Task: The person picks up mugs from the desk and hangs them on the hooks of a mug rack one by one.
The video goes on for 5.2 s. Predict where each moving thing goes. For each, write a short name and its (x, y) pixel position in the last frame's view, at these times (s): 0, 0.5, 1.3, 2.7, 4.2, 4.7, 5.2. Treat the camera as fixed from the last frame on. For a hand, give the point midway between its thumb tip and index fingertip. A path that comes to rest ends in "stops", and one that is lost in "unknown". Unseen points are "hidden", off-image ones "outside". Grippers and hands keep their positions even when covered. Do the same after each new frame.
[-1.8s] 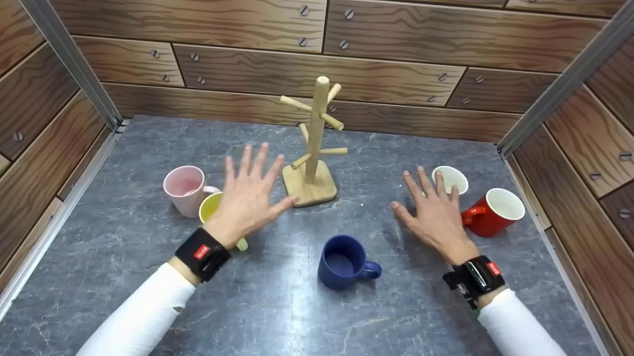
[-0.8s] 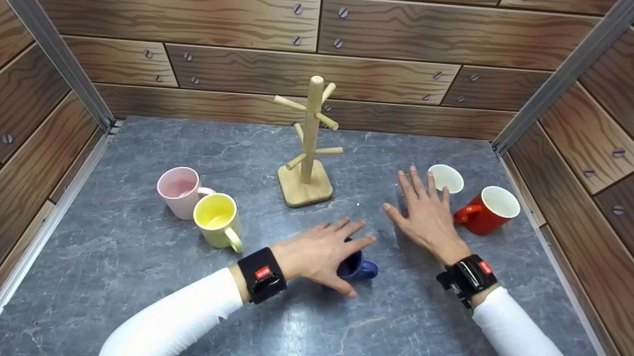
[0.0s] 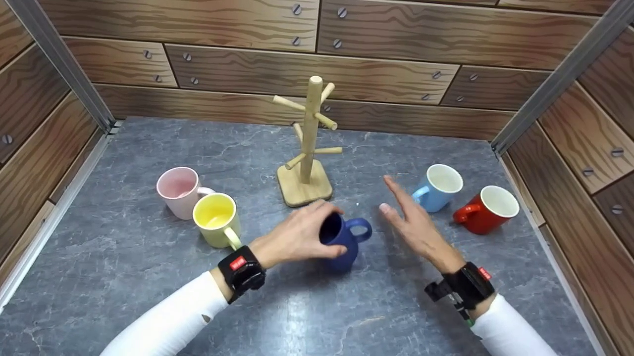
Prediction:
dark blue mug: (339, 241) (337, 222) (332, 214) (321, 150) stops
left hand: (353, 236) (346, 214) (336, 204) (319, 149) (312, 151) (307, 157) (292, 156)
right hand: (390, 196) (374, 207) (351, 217) (348, 155) (349, 155) (352, 158) (361, 163)

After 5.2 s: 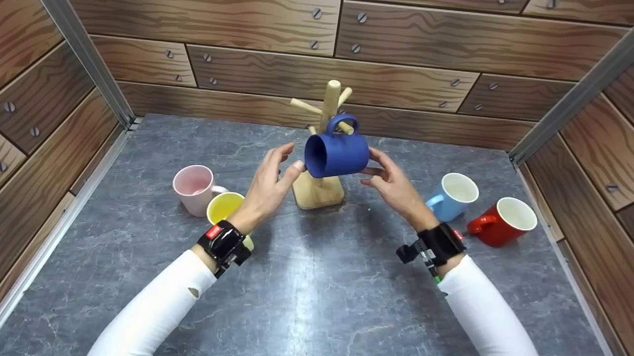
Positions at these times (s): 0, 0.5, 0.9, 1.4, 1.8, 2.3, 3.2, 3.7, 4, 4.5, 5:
dark blue mug: (337, 154) (337, 154) (337, 154) (337, 154) (348, 164) (344, 165) (329, 160) (324, 156) stops
wooden mug rack: (327, 119) (327, 119) (327, 119) (327, 119) (334, 109) (342, 114) (351, 149) stops
left hand: (307, 159) (313, 141) (337, 130) (365, 143) (367, 149) (359, 147) (338, 140) (334, 141) (314, 143) (298, 152) (290, 158)
right hand: (375, 168) (383, 136) (367, 106) (357, 101) (357, 107) (373, 114) (386, 142) (411, 148) (427, 168) (446, 177) (444, 181)

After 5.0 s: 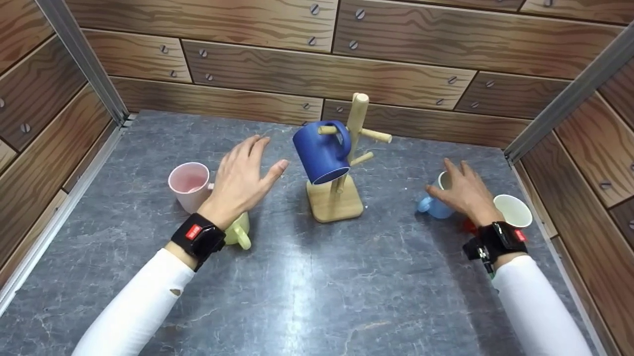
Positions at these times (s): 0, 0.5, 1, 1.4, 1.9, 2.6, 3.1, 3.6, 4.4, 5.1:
light blue mug: (440, 200) (441, 200) (427, 203) (408, 206) (388, 216) (361, 224) (356, 221) (351, 213) (343, 207) (340, 203)
left hand: (288, 155) (289, 159) (298, 171) (309, 194) (338, 227) (358, 232) (350, 226) (345, 219) (338, 209) (332, 204)
right hand: (441, 178) (442, 185) (434, 187) (420, 189) (403, 196) (378, 205) (374, 201) (370, 194) (365, 189) (369, 187)

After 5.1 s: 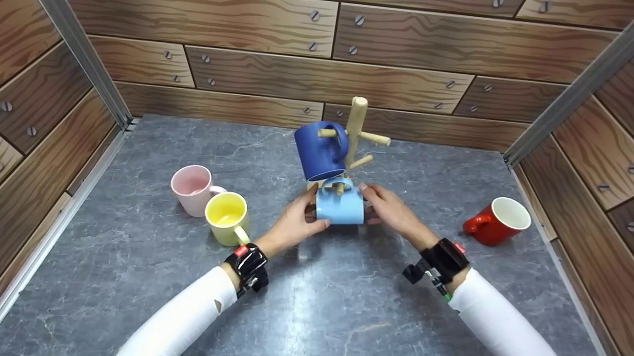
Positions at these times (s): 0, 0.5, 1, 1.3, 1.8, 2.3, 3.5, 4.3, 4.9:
dark blue mug: (320, 151) (320, 151) (320, 151) (320, 151) (320, 151) (320, 151) (328, 154) (340, 155) (347, 153)
wooden mug rack: (350, 153) (350, 153) (350, 153) (350, 153) (350, 153) (350, 153) (353, 164) (360, 176) (363, 181)
left hand: (332, 206) (320, 201) (310, 183) (303, 161) (312, 140) (333, 138) (335, 137) (348, 135) (358, 131)
right hand: (369, 190) (381, 190) (398, 174) (410, 162) (416, 143) (401, 118) (373, 116) (386, 128) (390, 134)

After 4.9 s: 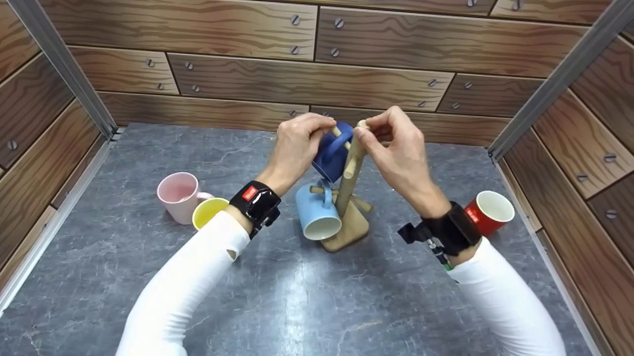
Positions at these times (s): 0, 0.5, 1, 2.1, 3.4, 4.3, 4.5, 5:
red mug: (488, 213) (488, 213) (488, 213) (488, 213) (469, 221) (438, 209) (431, 208) (404, 212)
left hand: (342, 132) (332, 136) (311, 155) unknown
right hand: (371, 133) (392, 129) (422, 151) (473, 186) (478, 201) (465, 190) (462, 187) (443, 189)

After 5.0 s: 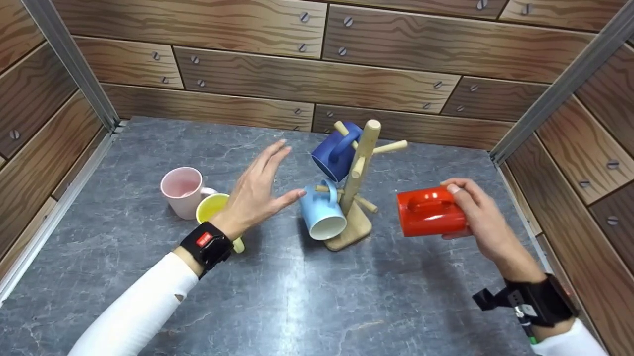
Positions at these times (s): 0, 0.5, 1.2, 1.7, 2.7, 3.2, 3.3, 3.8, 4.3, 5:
red mug: (432, 212) (411, 214) (385, 216) (367, 210) (360, 197) (362, 197) (361, 197) (358, 196) stops
left hand: (307, 175) (332, 198) (365, 226) (361, 222) (349, 209) (351, 208) (352, 208) (349, 203) (347, 199) (367, 176)
right hand: (448, 191) (431, 194) (406, 194) (393, 193) (387, 186) (387, 186) (387, 186) (385, 188) (386, 189) (414, 149)

